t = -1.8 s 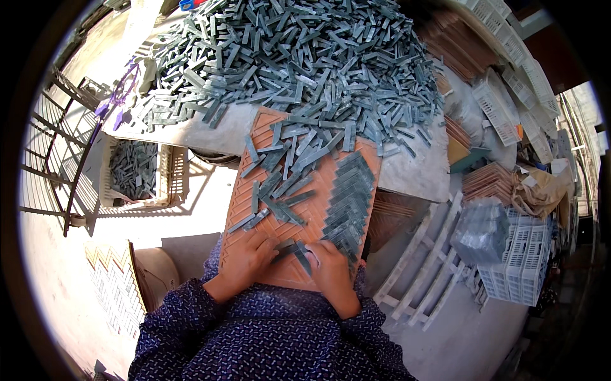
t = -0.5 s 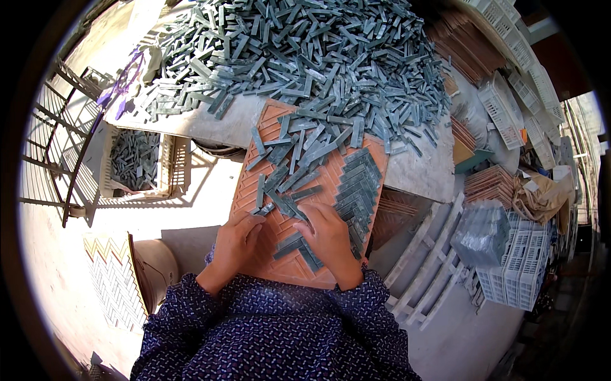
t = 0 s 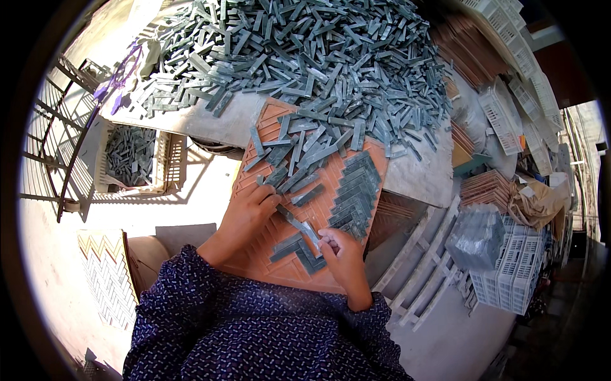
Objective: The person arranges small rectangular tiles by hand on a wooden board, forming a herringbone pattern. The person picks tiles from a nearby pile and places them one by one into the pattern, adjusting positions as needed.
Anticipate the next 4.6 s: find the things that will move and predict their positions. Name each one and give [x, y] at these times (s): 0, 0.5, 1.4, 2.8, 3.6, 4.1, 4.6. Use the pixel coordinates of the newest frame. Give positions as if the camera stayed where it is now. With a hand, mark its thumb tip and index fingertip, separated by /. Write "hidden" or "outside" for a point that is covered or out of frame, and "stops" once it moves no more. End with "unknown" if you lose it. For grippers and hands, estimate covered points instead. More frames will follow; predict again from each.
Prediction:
gray-green rectangular tile: [309, 195] [309, 195] [309, 195] [316, 189] [305, 197] [303, 199] [328, 207]
gray-green rectangular tile: [312, 234] [302, 250] hidden hidden hidden hidden hidden
left hand: [270, 210]/[279, 198] [265, 247]/[267, 233] [277, 248]/[283, 233] [310, 207]/[310, 191] [282, 232]/[288, 222] [294, 208]/[298, 196] [298, 198]/[299, 189]
right hand: [319, 243]/[321, 231] [306, 260]/[311, 252] [311, 247]/[314, 242] [299, 247]/[304, 237] [311, 236]/[315, 226] [314, 205]/[311, 195] [333, 214]/[335, 203]

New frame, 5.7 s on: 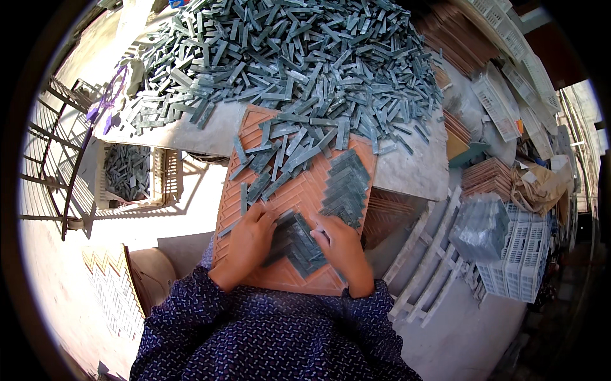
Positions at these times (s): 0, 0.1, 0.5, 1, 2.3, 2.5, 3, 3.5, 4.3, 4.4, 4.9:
gray-green rectangular tile: hidden hidden hidden hidden hidden hidden hidden hidden [298, 226] [298, 224] [308, 212]
right hand: [314, 234]/[313, 215] [312, 234]/[311, 219] [307, 230]/[308, 218] [307, 226]/[306, 209] [315, 207]/[309, 191] [315, 206]/[308, 190] [310, 210]/[305, 195] [302, 230]/[307, 214] [298, 230]/[305, 220] [297, 231]/[303, 217] [313, 215]/[313, 204]

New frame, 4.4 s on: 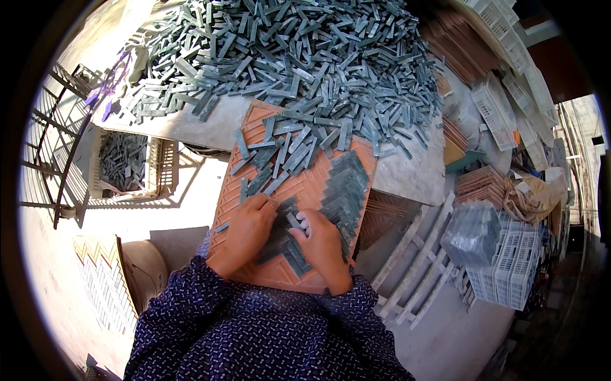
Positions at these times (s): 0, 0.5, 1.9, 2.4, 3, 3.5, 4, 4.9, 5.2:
gray-green rectangular tile: [295, 223] [305, 211] hidden hidden hidden hidden hidden hidden hidden
gray-green rectangular tile: [277, 183] [277, 183] [281, 188] [283, 197] [284, 196] hidden hidden hidden hidden
left hand: [271, 215]/[275, 205] [273, 216]/[277, 205] [266, 198]/[268, 185] [272, 209]/[274, 198] [269, 204]/[275, 195] [277, 197]/[281, 191] [296, 177]/[292, 170] [276, 196]/[278, 188] [281, 190]/[283, 184]
right hand: [294, 230]/[300, 216] [311, 214]/[311, 203] [306, 203]/[315, 194] [313, 209]/[314, 202] [308, 200]/[306, 186] [296, 170]/[312, 159] [307, 164]/[315, 158] [311, 200]/[314, 190] [309, 198]/[314, 190]

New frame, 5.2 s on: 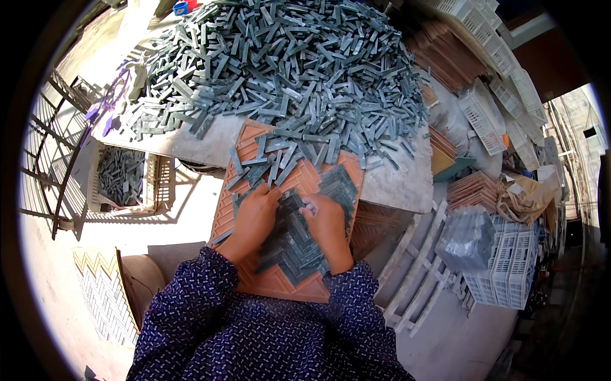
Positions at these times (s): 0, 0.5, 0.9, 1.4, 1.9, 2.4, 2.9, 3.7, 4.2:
left hand: [274, 204]/[276, 199] [275, 206]/[279, 194] [274, 203]/[276, 196] [269, 205]/[273, 192] [265, 202]/[268, 190] [263, 197]/[269, 189] [283, 200]/[289, 189] [273, 193]/[275, 186] [288, 188]/[285, 179]
right hand: [301, 211]/[305, 203] [303, 209]/[307, 199] [303, 208]/[306, 200] [301, 206]/[306, 200] [297, 204]/[304, 198] [317, 239]/[318, 237] [319, 238]/[320, 236] [319, 222]/[322, 219] [314, 183]/[324, 174]

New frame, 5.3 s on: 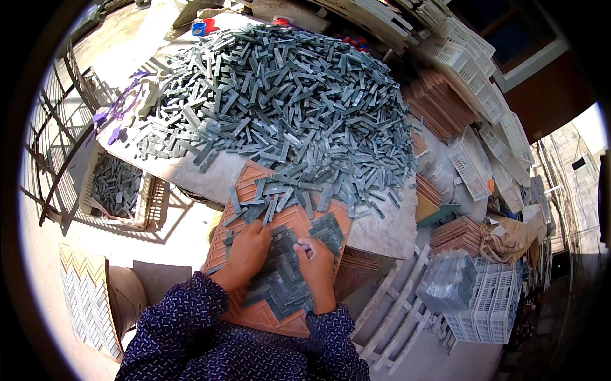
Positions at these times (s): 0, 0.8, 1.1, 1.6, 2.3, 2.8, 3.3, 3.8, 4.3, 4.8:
left hand: [269, 240]/[267, 233] [272, 242]/[279, 230] [281, 226]/[288, 213] [278, 215]/[278, 207] [279, 207]/[276, 200] [268, 214]/[269, 206] [268, 212]/[270, 212] [286, 214]/[295, 213] [283, 214]/[292, 212] [287, 213]/[287, 207]
right hand: [297, 246]/[301, 241] [311, 212]/[317, 204] [317, 220]/[320, 213] [302, 230]/[304, 227] [303, 278]/[306, 273] [304, 294]/[307, 287] [307, 296]/[310, 290] [315, 301]/[318, 295] stops

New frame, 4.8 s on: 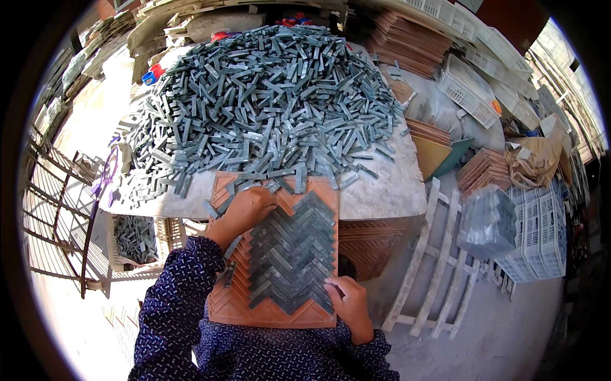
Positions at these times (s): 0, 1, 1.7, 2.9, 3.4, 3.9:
left hand: [273, 207]/[272, 201] [271, 200]/[272, 192] [283, 200]/[287, 201] [281, 213]/[287, 204] [294, 226]/[292, 203] [266, 211]/[255, 198]

